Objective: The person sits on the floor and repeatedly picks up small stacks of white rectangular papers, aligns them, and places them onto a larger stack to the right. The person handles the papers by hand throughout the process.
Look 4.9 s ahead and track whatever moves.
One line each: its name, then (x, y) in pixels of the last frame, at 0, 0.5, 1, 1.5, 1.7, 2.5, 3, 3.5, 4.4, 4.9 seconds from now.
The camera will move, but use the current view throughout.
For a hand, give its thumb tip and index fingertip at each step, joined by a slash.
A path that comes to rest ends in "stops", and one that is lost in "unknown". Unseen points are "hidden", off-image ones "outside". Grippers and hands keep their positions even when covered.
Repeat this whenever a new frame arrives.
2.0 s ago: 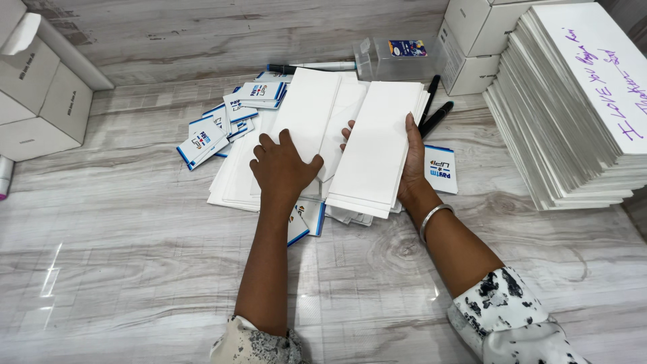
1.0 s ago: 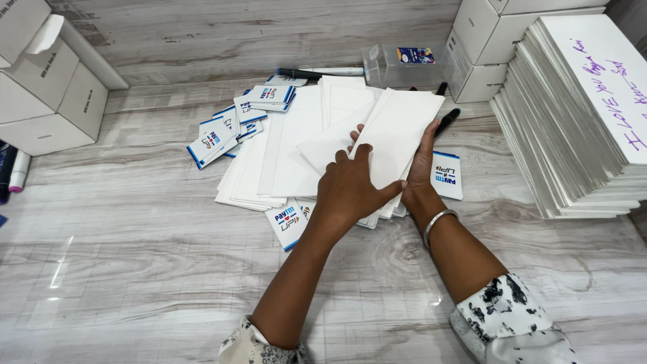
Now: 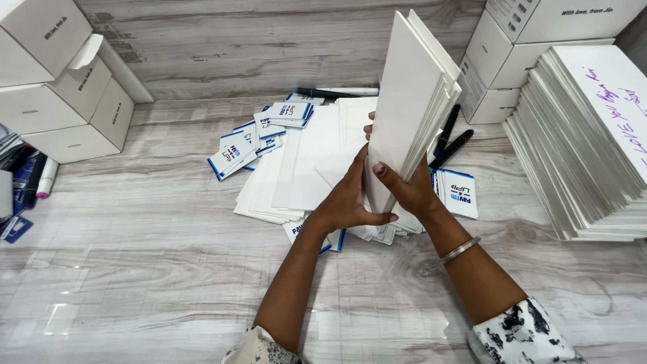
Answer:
bunch of white rectangular papers: (409, 111) (405, 122) (409, 126) (394, 120) (348, 116) outside outside (643, 111) stops
bunch of white rectangular papers: hidden hidden hidden hidden hidden (374, 155) (374, 155) (374, 155) (363, 146) (390, 152)
left hand: (395, 223)/(367, 139) (393, 228)/(369, 147) (400, 229)/(372, 146) (400, 222)/(374, 150) (394, 218)/(379, 158) (399, 216)/(380, 171) (400, 216)/(379, 171) (401, 216)/(380, 170) (377, 189)/(350, 162) (409, 227)/(380, 171)
right hand: (370, 169)/(379, 117) (414, 138)/(411, 65) (422, 148)/(418, 84) (372, 186)/(409, 93) (355, 195)/(367, 127) (594, 130)/outside (602, 127)/outside (563, 92)/(628, 41) (401, 169)/(417, 139) (407, 160)/(433, 141)

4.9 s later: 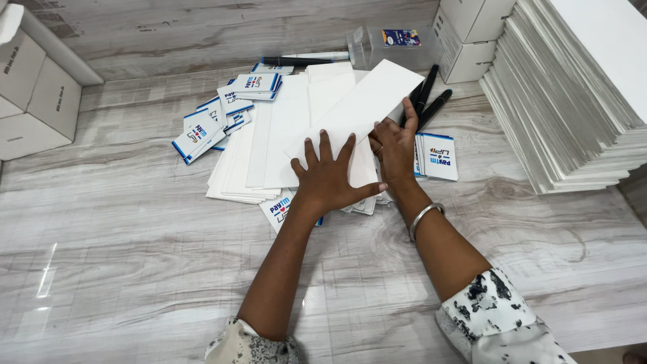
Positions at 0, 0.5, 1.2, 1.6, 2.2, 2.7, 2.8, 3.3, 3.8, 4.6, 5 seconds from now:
bunch of white rectangular papers: (359, 116) (366, 104) (361, 124) (388, 127) (395, 127) (395, 128) (389, 127) (386, 132) (395, 130) (385, 132) (395, 125)
left hand: (384, 193)/(351, 138) (359, 173)/(364, 128) (414, 174)/(418, 148) (368, 153)/(359, 127) (361, 232)/(345, 151) (318, 176)/(329, 129) (311, 154)/(320, 108) (373, 189)/(360, 140) (352, 195)/(337, 145) (361, 163)/(372, 124) (352, 153)/(331, 120)
right hand: (378, 123)/(404, 101) (398, 110)/(374, 103) (399, 118)/(347, 114) (435, 106)/(376, 90) (436, 108)/(379, 94) (440, 108)/(384, 94) (434, 107)/(379, 95) (435, 105)/(375, 93) (440, 106)/(382, 90) (421, 106)/(377, 94) (449, 105)/(381, 89)

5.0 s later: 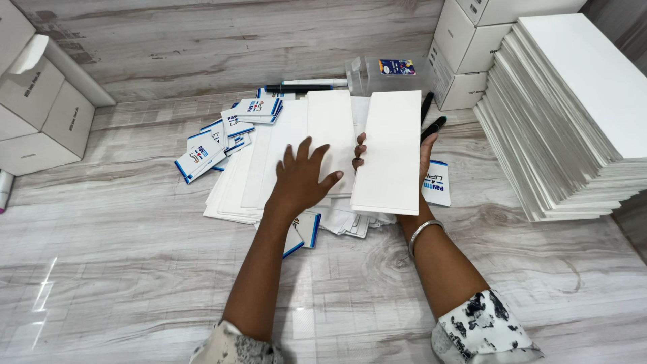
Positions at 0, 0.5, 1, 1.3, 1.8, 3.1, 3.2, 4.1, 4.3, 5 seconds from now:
bunch of white rectangular papers: (390, 152) (392, 151) (380, 153) (381, 152) (383, 155) (378, 155) (379, 155) (372, 154) (376, 151) (392, 163)
left hand: (350, 178)/(330, 146) (346, 221)/(326, 162) (325, 169)/(327, 132) (380, 216)/(368, 174) (349, 184)/(302, 148) (318, 174)/(291, 137) (322, 177)/(294, 140) (314, 178)/(329, 140) (348, 189)/(366, 152) (358, 290)/(403, 207)
right hand: (442, 133)/(376, 118) (436, 131)/(377, 116) (420, 128)/(370, 121) (423, 129)/(366, 123) (425, 133)/(366, 123) (417, 130)/(369, 124) (416, 131)/(367, 124) (402, 128)/(359, 130) (405, 127)/(368, 126) (437, 132)/(377, 119)

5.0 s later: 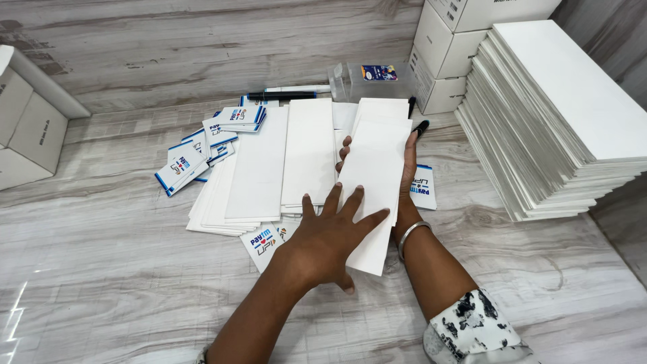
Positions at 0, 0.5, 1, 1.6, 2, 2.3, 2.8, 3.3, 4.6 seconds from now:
bunch of white rectangular papers: (376, 167) (373, 159) (376, 156) (379, 159) (370, 160) (380, 159) (380, 159) (364, 162) (357, 164)
left hand: (346, 296)/(388, 211) (372, 232)/(356, 162) (339, 232)/(327, 173) (322, 200)/(320, 165) (359, 201)/(366, 162) (340, 199)/(326, 160) (325, 186)/(316, 153) (341, 172)/(357, 144) (316, 201)/(298, 158)
right hand: (419, 134)/(359, 123) (408, 134)/(364, 121) (422, 135)/(366, 120) (425, 140)/(371, 119) (406, 136)/(360, 126) (428, 137)/(368, 119) (425, 138)/(370, 120) (404, 130)/(357, 128) (379, 137)/(339, 140)

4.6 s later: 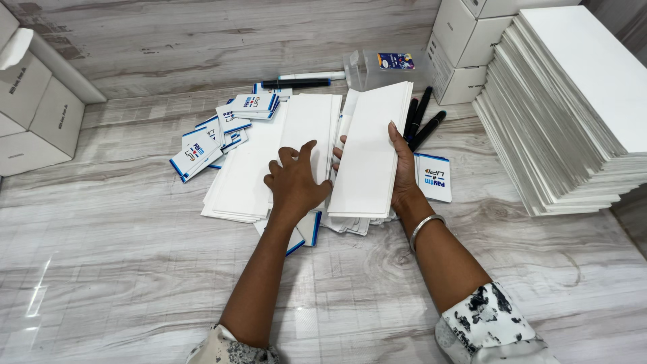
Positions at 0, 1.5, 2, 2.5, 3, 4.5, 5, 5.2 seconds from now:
bunch of white rectangular papers: (371, 152) (366, 100) (378, 111) (378, 115) (362, 102) hidden (612, 66) (612, 66)
left hand: (328, 189)/(310, 144) (366, 209)/(339, 123) (369, 217)/(340, 132) (372, 219)/(342, 133) (366, 214)/(342, 133) (384, 192)/(375, 163) (340, 180)/(299, 148) (336, 180)/(302, 147)
right hand: (396, 124)/(354, 127) (332, 156)/(379, 80) (355, 126)/(386, 44) (348, 127)/(376, 59) (334, 188)/(367, 89) unknown

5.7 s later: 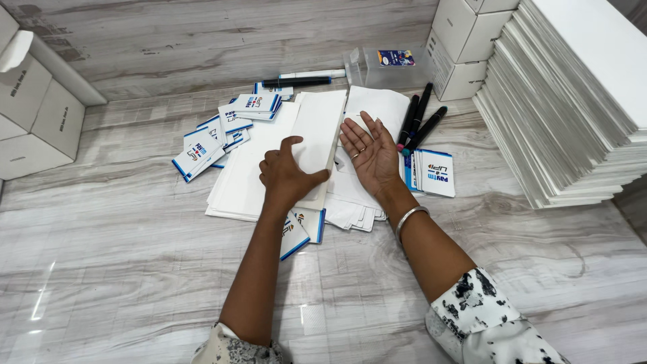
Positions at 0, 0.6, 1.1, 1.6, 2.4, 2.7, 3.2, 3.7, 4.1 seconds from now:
bunch of white rectangular papers: (318, 147) (361, 141) (374, 145) (372, 145) (372, 145) (361, 144) (357, 129) (387, 156) (381, 155)
left hand: (328, 178)/(297, 141) (344, 161)/(318, 147) (324, 185)/(311, 155) (302, 161)/(304, 130) (323, 186)/(294, 152) (294, 153)/(289, 139) (355, 163)/(354, 141) (345, 184)/(310, 154) (334, 187)/(303, 149)
right hand: (380, 120)/(360, 113) (397, 115)/(353, 117) (406, 122)/(355, 120) (407, 120)/(354, 121) (407, 120)/(354, 120) (395, 116)/(353, 117) (377, 122)/(347, 120) (421, 123)/(366, 113) (418, 123)/(364, 115)

